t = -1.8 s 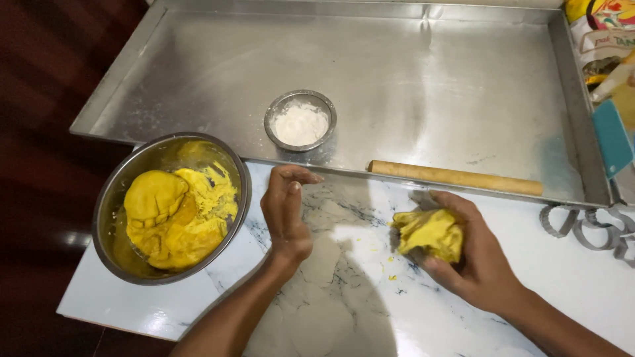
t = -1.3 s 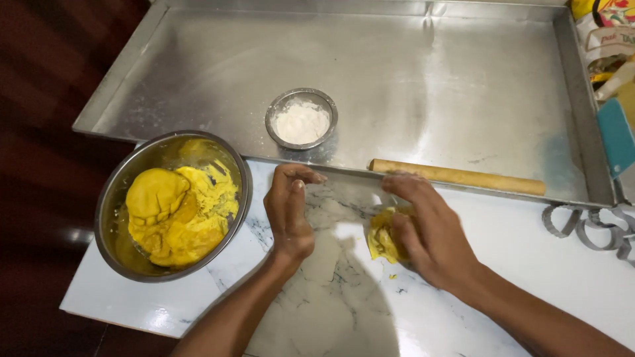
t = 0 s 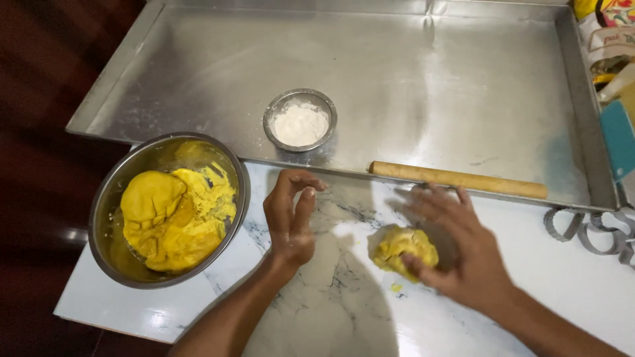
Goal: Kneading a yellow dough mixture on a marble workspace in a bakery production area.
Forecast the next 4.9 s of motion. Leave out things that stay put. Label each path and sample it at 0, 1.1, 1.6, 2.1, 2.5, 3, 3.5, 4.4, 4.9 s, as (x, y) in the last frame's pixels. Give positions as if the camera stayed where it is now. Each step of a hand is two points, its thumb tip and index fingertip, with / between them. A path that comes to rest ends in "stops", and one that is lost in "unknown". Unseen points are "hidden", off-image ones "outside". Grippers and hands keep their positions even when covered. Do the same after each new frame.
small lump of yellow dough: (405, 252) (425, 242) (379, 235) (430, 211) (399, 238) (398, 226) (386, 273) (397, 264) (403, 269)
left hand: (309, 186)/(314, 183) (329, 195)/(327, 188) (314, 188)/(314, 182) (321, 191)/(322, 187) (326, 192)/(324, 187) stops
right hand: (404, 260)/(408, 208) (409, 279)/(414, 216) (375, 269)/(348, 227) (419, 214)/(425, 191) (391, 250)/(381, 196) (388, 245)/(387, 215) (397, 315)/(361, 248) (438, 294)/(424, 259) (408, 299)/(406, 258)

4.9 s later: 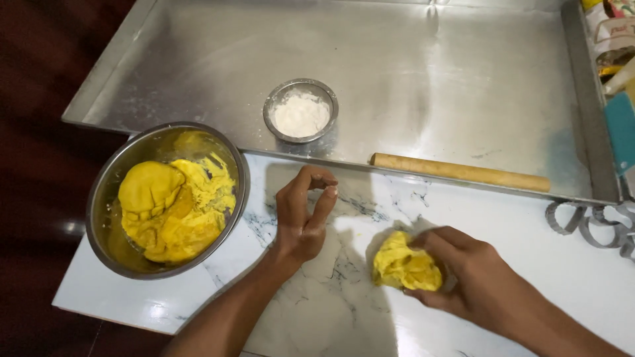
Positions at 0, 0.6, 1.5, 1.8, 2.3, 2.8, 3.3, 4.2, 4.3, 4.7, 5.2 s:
small lump of yellow dough: (407, 265) (413, 229) (421, 244) (432, 246) (446, 268) (448, 239) (449, 246) (458, 247) (460, 246) (457, 244) (453, 246)
left hand: (332, 188)/(330, 183) (338, 190)/(336, 182) (420, 238)/(411, 199) (403, 204)/(409, 195) (435, 198)/(447, 193) (319, 117)/(318, 102) (303, 129)/(310, 121) (417, 266)/(440, 228) (427, 279)/(439, 231) (436, 297)/(448, 262) (339, 139)/(314, 142)
right hand: (411, 295)/(409, 253) (421, 253)/(432, 212) (427, 274)/(428, 214) (451, 284)/(447, 227) (451, 306)/(456, 237) (445, 261)/(473, 222) (455, 274)/(465, 226) stops

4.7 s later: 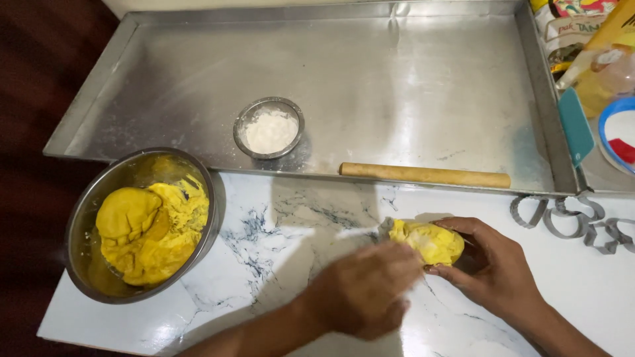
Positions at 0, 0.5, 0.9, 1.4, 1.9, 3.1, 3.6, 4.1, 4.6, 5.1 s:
small lump of yellow dough: (430, 243) (426, 246) (427, 245) (430, 246) (430, 247) (417, 237) (424, 245) (437, 247) (434, 258) (433, 264)
left hand: (407, 296)/(416, 262) (309, 150)/(288, 155) (390, 225)/(385, 194) (405, 289)/(420, 246) (416, 275)/(408, 226) (420, 259)/(412, 213) (409, 287)/(414, 219) (433, 291)/(432, 223) (442, 271)/(422, 224) (441, 263)/(422, 230)
right hand: (432, 270)/(437, 226) (432, 271)/(438, 229) (431, 272)/(438, 229) (429, 272)/(441, 212) (434, 271)/(440, 229) (439, 276)/(436, 213) (479, 250)/(471, 182) (454, 257)/(438, 211) (430, 300)/(444, 229) (459, 295)/(439, 223)

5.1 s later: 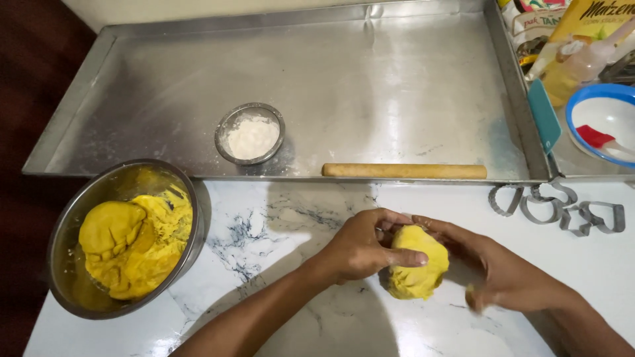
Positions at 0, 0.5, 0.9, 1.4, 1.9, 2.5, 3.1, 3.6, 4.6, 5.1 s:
small lump of yellow dough: (418, 262) (424, 248) (410, 231) (403, 244) (409, 242) (407, 225) (393, 232) (428, 218) (413, 228) (394, 242)
left hand: (424, 261)/(407, 229) (423, 292)/(416, 223) (429, 272)/(400, 211) (408, 284)/(389, 221) (398, 272)/(393, 228) (391, 253)/(397, 193) (376, 182)/(402, 197) (431, 260)/(402, 157) (422, 220)/(419, 177) (382, 213)/(382, 203)
right hand: (443, 291)/(423, 220) (429, 248)/(422, 228) (479, 215)/(422, 204) (417, 277)/(409, 221) (434, 275)/(433, 248) (453, 217)/(417, 212) (454, 192)/(423, 166) (471, 146)/(435, 121) (473, 162)/(402, 145) (478, 165)/(405, 152)

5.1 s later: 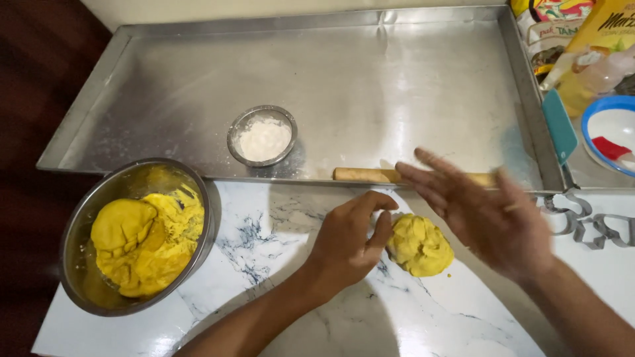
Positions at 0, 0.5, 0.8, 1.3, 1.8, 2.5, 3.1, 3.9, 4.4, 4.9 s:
left hand: (391, 216)/(390, 207) (357, 184)/(354, 186) (256, 128)/(259, 120) (280, 141)/(272, 154) (319, 142)/(320, 135) (511, 294)/(454, 182) (476, 247)/(454, 172) (433, 208)/(422, 143) (440, 211)/(421, 175) (406, 217)/(408, 163)
right hand: (489, 170)/(414, 156) (437, 180)/(437, 205) (432, 221)/(425, 208) (442, 226)/(451, 222) (421, 200)/(405, 196) (521, 119)/(443, 95) (495, 180)/(435, 148) (458, 206)/(433, 143) (450, 251)/(435, 167) (427, 265)/(414, 183)

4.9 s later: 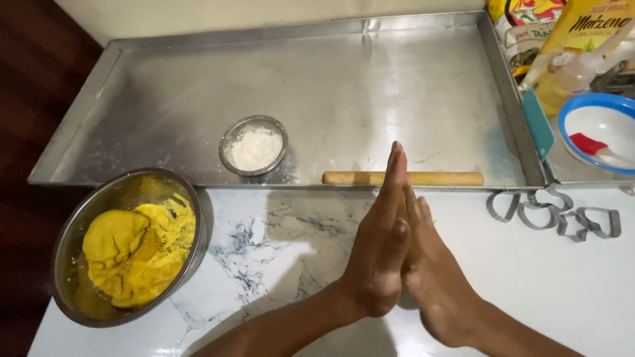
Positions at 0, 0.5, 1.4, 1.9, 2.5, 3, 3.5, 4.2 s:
left hand: (394, 219)/(397, 164) (424, 258)/(404, 185) (386, 213)/(367, 234) (378, 219)/(378, 210) (374, 215)/(361, 235) (385, 231)/(382, 221) (429, 264)/(436, 240) (414, 251)/(421, 239)
right hand: (415, 266)/(403, 184) (460, 242)/(417, 201) (427, 230)/(422, 222) (428, 223)/(423, 217) (433, 231)/(441, 226) (424, 236)/(427, 215) (421, 245)/(439, 162) (423, 242)/(450, 167)

